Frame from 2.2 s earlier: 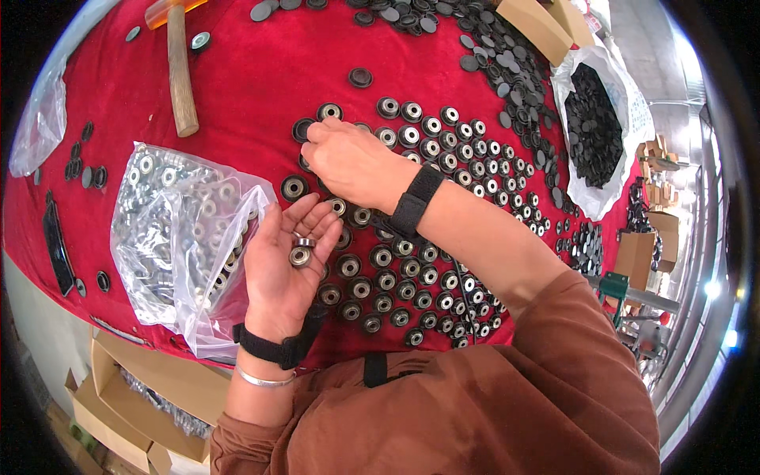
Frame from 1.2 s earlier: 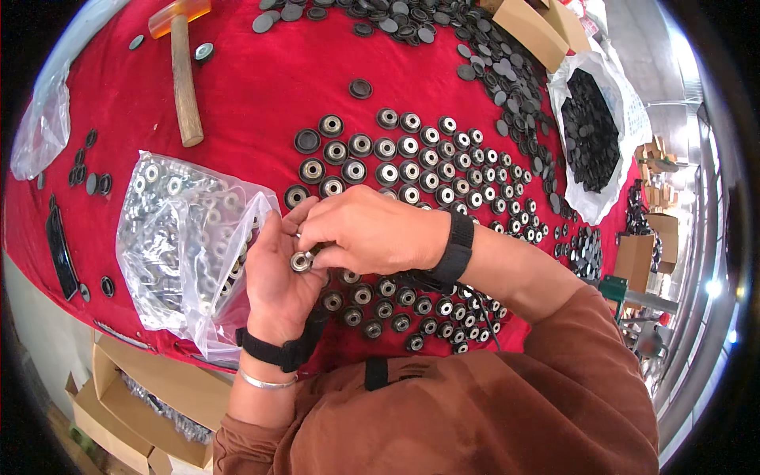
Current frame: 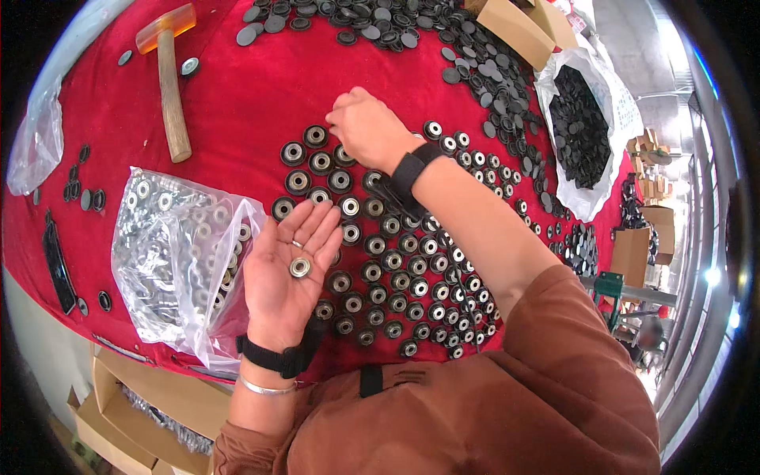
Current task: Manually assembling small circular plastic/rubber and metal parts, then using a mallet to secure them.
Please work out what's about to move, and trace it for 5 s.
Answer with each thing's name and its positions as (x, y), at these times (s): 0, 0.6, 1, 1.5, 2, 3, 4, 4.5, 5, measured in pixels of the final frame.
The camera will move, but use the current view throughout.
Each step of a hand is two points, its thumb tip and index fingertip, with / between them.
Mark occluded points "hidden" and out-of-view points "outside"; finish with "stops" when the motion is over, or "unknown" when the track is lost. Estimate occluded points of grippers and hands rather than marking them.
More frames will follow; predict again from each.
small metal bearing: (299, 267) (315, 268) (349, 129) (348, 126) hidden hidden hidden hidden hidden
left hand: (266, 216)/(314, 202) (272, 208)/(324, 199) (288, 213)/(338, 212) (290, 215)/(339, 216) (303, 230)/(341, 231) (470, 440)/(500, 417) (423, 337)/(440, 289) (477, 204)/(497, 152) (480, 212)/(497, 166)
right hand: (340, 128)/(340, 121) (328, 269)/(317, 253) (346, 132)/(347, 120) (345, 131)/(346, 122) (341, 136)/(346, 131) (481, 363)/(505, 341) (449, 331)/(494, 300) (525, 237)/(548, 209) (485, 209)/(498, 176)

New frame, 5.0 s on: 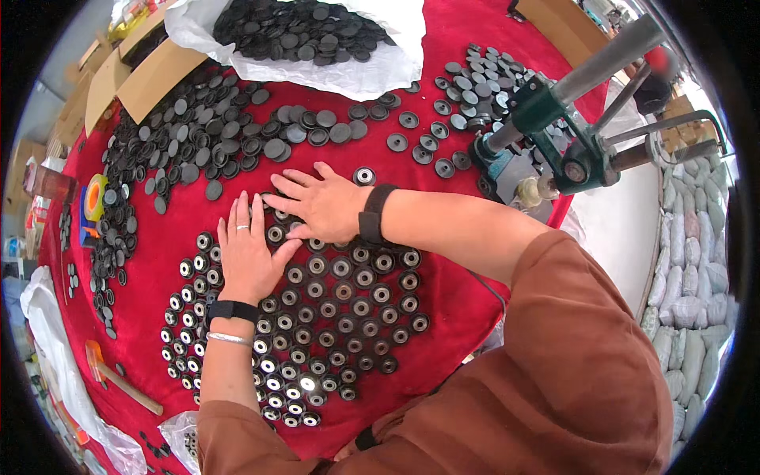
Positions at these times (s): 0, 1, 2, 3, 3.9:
orange-headed mallet with wooden handle: (121, 384) (121, 384) (121, 384) (104, 392) (516, 273)
left hand: (296, 241)/(256, 195) (327, 298)/(278, 253) (348, 411)/(314, 402) (116, 396)/(118, 399) (460, 400)/(442, 371)
right hand: (295, 235)/(271, 196) (369, 243)/(368, 185) (461, 264)/(465, 227) (461, 280)/(466, 241) (494, 322)/(493, 287)

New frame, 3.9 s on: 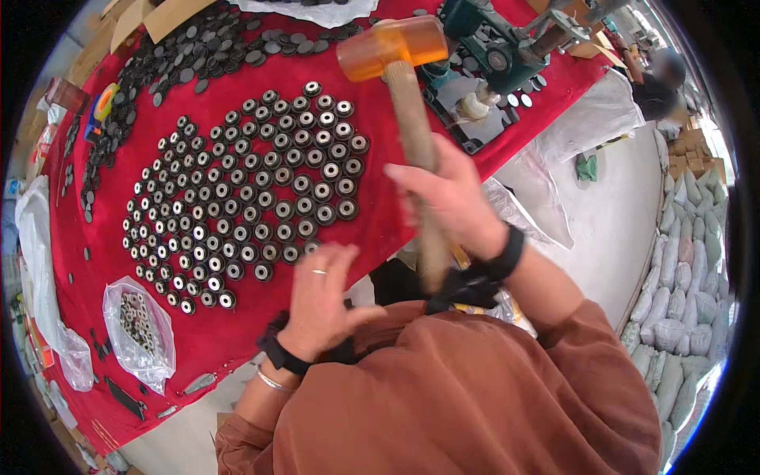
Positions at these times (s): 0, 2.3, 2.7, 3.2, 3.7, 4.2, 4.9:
orange-headed mallet with wooden handle: (412, 125) (328, 100) (338, 119) (363, 113) (405, 122) (408, 167) (367, 128)
left hand: (373, 300)/(350, 251) (358, 203)/(351, 173) (358, 202)/(352, 172) (355, 201)/(350, 171) (352, 203)/(347, 171) (351, 200)/(340, 166) (353, 200)/(320, 165)
right hand: (389, 171)/(398, 150) (351, 122)/(339, 82) (370, 147)/(354, 112) (396, 144)/(381, 103) (423, 167)/(418, 121) (431, 202)/(426, 159) (389, 173)/(380, 128)

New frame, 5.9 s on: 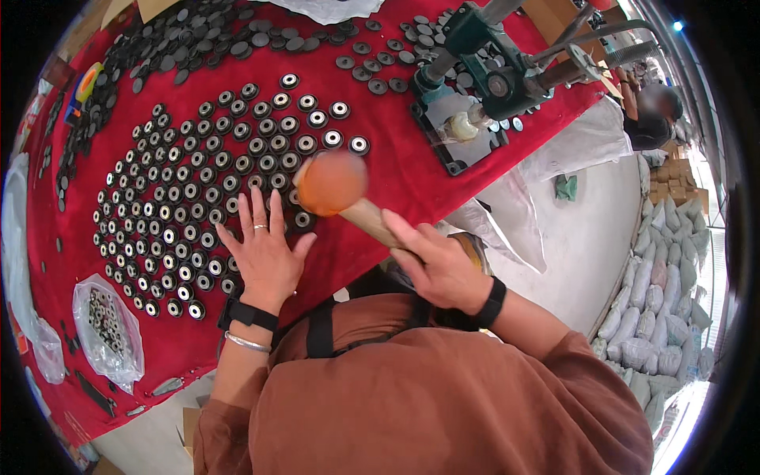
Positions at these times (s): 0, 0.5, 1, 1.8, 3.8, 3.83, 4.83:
orange-headed mallet with wooden handle: (369, 220) (348, 191) (333, 169) (300, 135) (243, 85) (240, 88) (220, 97)
right hand: (400, 257)/(390, 208) (379, 224)/(369, 181) (362, 201)/(351, 162) (329, 163)/(319, 121) (268, 108)/(260, 79) (266, 108)/(257, 79) (239, 114)/(230, 87)

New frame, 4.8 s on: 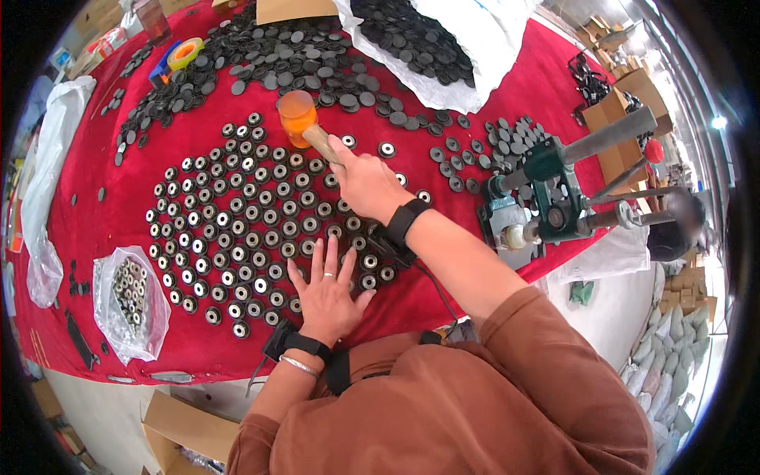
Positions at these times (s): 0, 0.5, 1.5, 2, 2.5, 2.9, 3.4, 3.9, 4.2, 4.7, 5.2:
orange-headed mallet with wooden handle: (323, 144) (340, 169) (393, 223) (402, 251) (408, 262) (407, 274) (406, 301) (422, 315) (397, 338) (451, 315) (461, 301)
left hand: (370, 290)/(349, 248) (368, 290)/(348, 250) (363, 290)/(345, 248) (360, 282)/(321, 235) (273, 282)/(265, 247) (318, 339)/(277, 305) (321, 333)/(287, 303) (344, 320)/(342, 303) (333, 326)/(311, 299) (338, 345)/(330, 326) (360, 318)/(347, 297)
right hand: (337, 168)/(334, 137) (363, 198)/(358, 163) (408, 263)/(408, 217) (418, 291)/(420, 248) (425, 300)/(428, 260) (426, 311)/(427, 274) (428, 333)/(424, 299) (436, 350)/(443, 316) (415, 366)/(419, 334) (445, 357)/(453, 336) (455, 334)/(456, 328)

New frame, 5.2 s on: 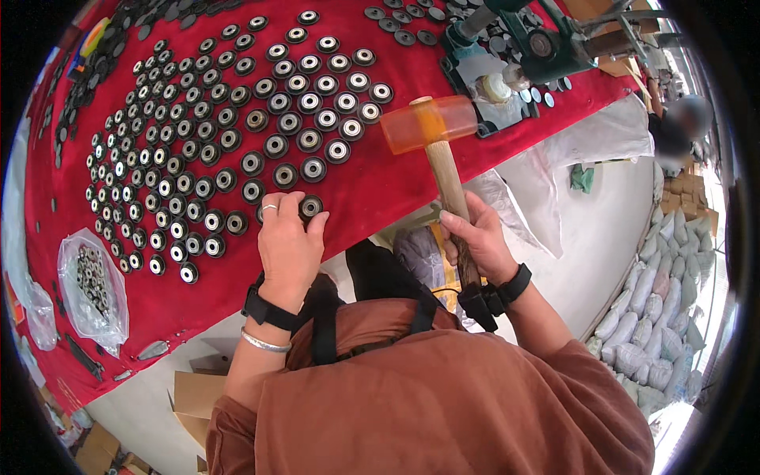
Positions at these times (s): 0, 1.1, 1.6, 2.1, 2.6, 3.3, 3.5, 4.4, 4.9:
orange-headed mallet with wooden handle: (444, 171) (442, 173) (443, 175) (443, 175) (441, 175) (441, 175) (441, 176) (440, 173) (335, 185)
black wheel with metal bearing insert: (310, 208) (319, 183) (317, 191) (323, 189) (322, 193) (325, 194) (326, 194) (314, 199) (314, 199)
left hand: (320, 216)/(299, 193) (313, 197)/(314, 176) (290, 186)/(316, 195) (296, 185)/(323, 183) (330, 208)/(317, 179) (333, 209)/(321, 179) (332, 209)/(323, 178) (318, 217)/(290, 196) (283, 222)/(264, 201)
right hand: (443, 215)/(444, 207) (443, 211)/(439, 206) (441, 211)/(439, 207) (440, 211)/(439, 208) (439, 212)/(438, 210) (437, 212)/(437, 207) (436, 212)/(436, 208) (443, 219)/(441, 201) (373, 227)/(358, 174)

